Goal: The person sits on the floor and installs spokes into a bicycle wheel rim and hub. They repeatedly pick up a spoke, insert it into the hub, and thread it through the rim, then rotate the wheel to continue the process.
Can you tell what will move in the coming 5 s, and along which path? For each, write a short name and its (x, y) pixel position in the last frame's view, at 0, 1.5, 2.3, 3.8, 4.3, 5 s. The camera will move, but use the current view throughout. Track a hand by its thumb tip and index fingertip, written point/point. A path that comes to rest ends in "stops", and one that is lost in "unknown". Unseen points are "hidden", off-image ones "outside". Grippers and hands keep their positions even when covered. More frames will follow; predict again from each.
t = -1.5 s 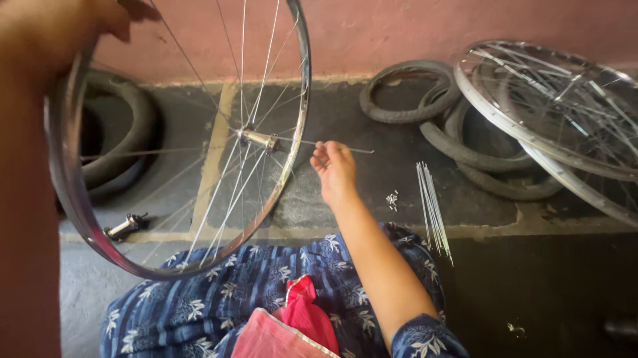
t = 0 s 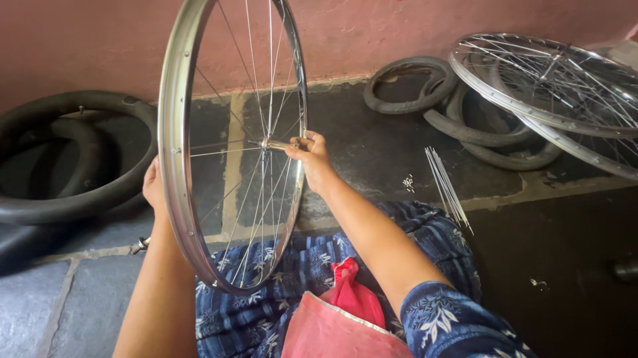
partly laced silver bicycle wheel: (264, 144) (217, 141) (208, 135) (222, 103) (208, 101) (192, 91)
thin steel spoke: (217, 152) (140, 143) (136, 101) (186, 130) (165, 132) hidden
left hand: (167, 157)/(174, 154) (76, 132)/(73, 134) (96, 67)/(102, 58) (124, 183)/(127, 148) (117, 183)/(120, 147) (230, 150)/(221, 131)
right hand: (288, 150)/(304, 133) (242, 148)/(252, 129) (232, 143)/(238, 128) (366, 170)/(368, 167) (369, 165)/(370, 165) (241, 224)/(238, 220)

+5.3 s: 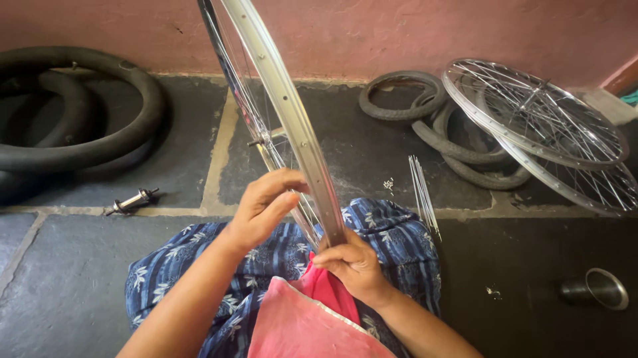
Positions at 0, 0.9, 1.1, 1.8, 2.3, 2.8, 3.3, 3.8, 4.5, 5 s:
partly laced silver bicycle wheel: (274, 134) (296, 123) (294, 124) (303, 117) (301, 111) (301, 108) (298, 97) (298, 109) (302, 105) (306, 108)
small metal spoke nipple: (312, 262) (330, 264) (350, 265) (360, 165) (357, 162) (361, 155) (357, 159) (343, 175) (351, 174) (352, 178)
left hand: (306, 202)/(311, 182) (334, 189)/(338, 187) (337, 176)/(341, 175) (337, 169)/(342, 167) (340, 166)/(344, 164) (342, 162)/(347, 160) (343, 160)/(350, 161) (341, 167)/(349, 170) (345, 168)/(354, 165) (346, 170)/(356, 165)
right hand: (314, 265)/(315, 261) (333, 269)/(336, 265) (356, 266)/(358, 261) (365, 171)/(368, 160) (362, 167)/(362, 157) (365, 163)/(364, 153) (363, 177)/(360, 157) (363, 225)/(373, 200) (367, 226)/(375, 201) (369, 229)/(377, 205)

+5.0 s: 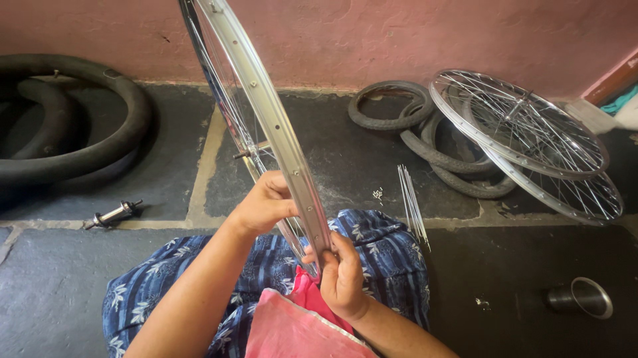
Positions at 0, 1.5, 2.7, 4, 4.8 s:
partly laced silver bicycle wheel: (265, 146) (263, 139) (280, 143) (271, 127) (260, 135)
thin steel spoke: hidden hidden hidden (420, 211) (340, 147)
left hand: (301, 205)/(312, 197) (292, 196)/(246, 145) (217, 242)/(196, 185) (177, 208)/(151, 139) (129, 219)/(112, 153)
right hand: (328, 254)/(332, 234) (278, 276)/(269, 270) (356, 222)/(354, 214) (434, 229)/(433, 230) (402, 165)/(385, 160)

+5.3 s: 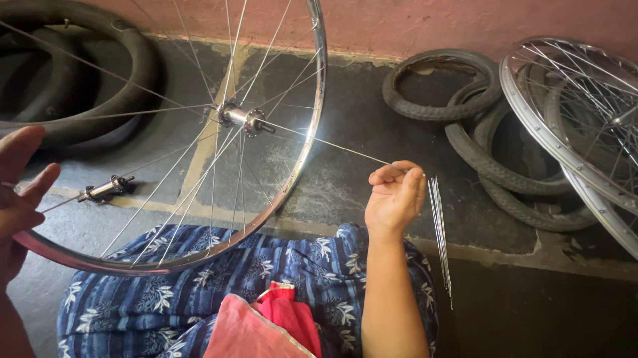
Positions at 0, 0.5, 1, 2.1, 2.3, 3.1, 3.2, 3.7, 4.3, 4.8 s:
partly laced silver bicycle wheel: (235, 116) (241, 119) (236, 119) (235, 118) (246, 121) (259, 123) (260, 123) (259, 117) stops
thin steel spoke: (329, 143) (331, 145) (312, 151) (243, 118) (250, 126) (251, 128) (228, 128) (155, 116) (177, 111) (161, 108)
left hand: (41, 218)/(38, 152) (54, 225)/(48, 157) (42, 221)/(46, 166) (78, 241)/(2, 139) (111, 253)/(37, 158) (195, 121)/(199, 116) (173, 124)/(178, 121) (106, 107)/(100, 114) (141, 87)/(132, 92) (131, 98)/(141, 102)
right hand: (420, 174)/(399, 165) (417, 173)/(397, 165) (383, 181)/(362, 173) (318, 133)/(321, 123) (271, 136)/(298, 111) (277, 143)/(294, 122) (278, 141)/(295, 122) (278, 136)/(295, 117) stops

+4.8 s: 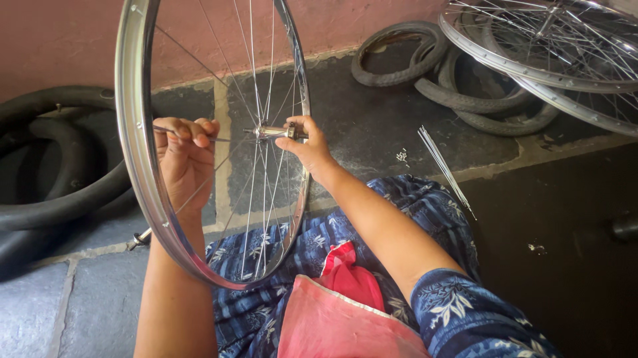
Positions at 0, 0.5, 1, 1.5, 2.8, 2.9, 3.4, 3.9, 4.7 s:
partly laced silver bicycle wheel: (257, 132) (259, 129) (255, 133) (270, 129) (286, 127) stops
thin steel spoke: (199, 136) (202, 163) (229, 210) (229, 201) hidden hidden hidden hidden hidden
small metal spoke nipple: hidden hidden hidden hidden hidden hidden (329, 264) (344, 265) (345, 175)
left hand: (176, 135)/(182, 136) (174, 183)/(182, 174) (213, 260)/(196, 246) (211, 270)/(195, 253) (334, 190)/(325, 170) (319, 193)/(321, 169) (326, 179)/(333, 177) (322, 175)/(331, 173) (334, 167)/(339, 165)
right hand: (278, 142)/(287, 122) (278, 141)/(288, 121) (281, 147)/(290, 120) (405, 172)/(405, 167) (328, 271)/(326, 263) (329, 267)/(328, 259) (334, 268)/(334, 261) (347, 269)/(348, 262) (351, 176)/(351, 167)

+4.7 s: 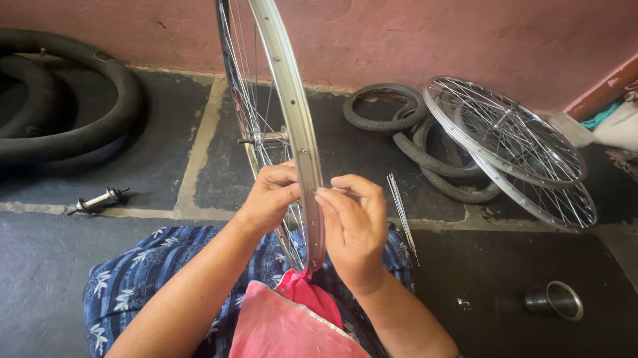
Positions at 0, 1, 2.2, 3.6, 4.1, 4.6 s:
small metal spoke nipple: (316, 194) (305, 201) hidden (316, 190) (306, 188) (303, 196)
left hand: (306, 188)/(311, 187) (304, 196)/(309, 193) (312, 200)/(321, 196) (309, 189)/(315, 183) (299, 184)/(309, 178) (299, 187)/(308, 191)
right hand: (320, 197)/(323, 188) (309, 209)/(309, 202) (257, 81)/outside (317, 197)/(319, 186) (305, 194)/(309, 188) (294, 244)/(318, 217)

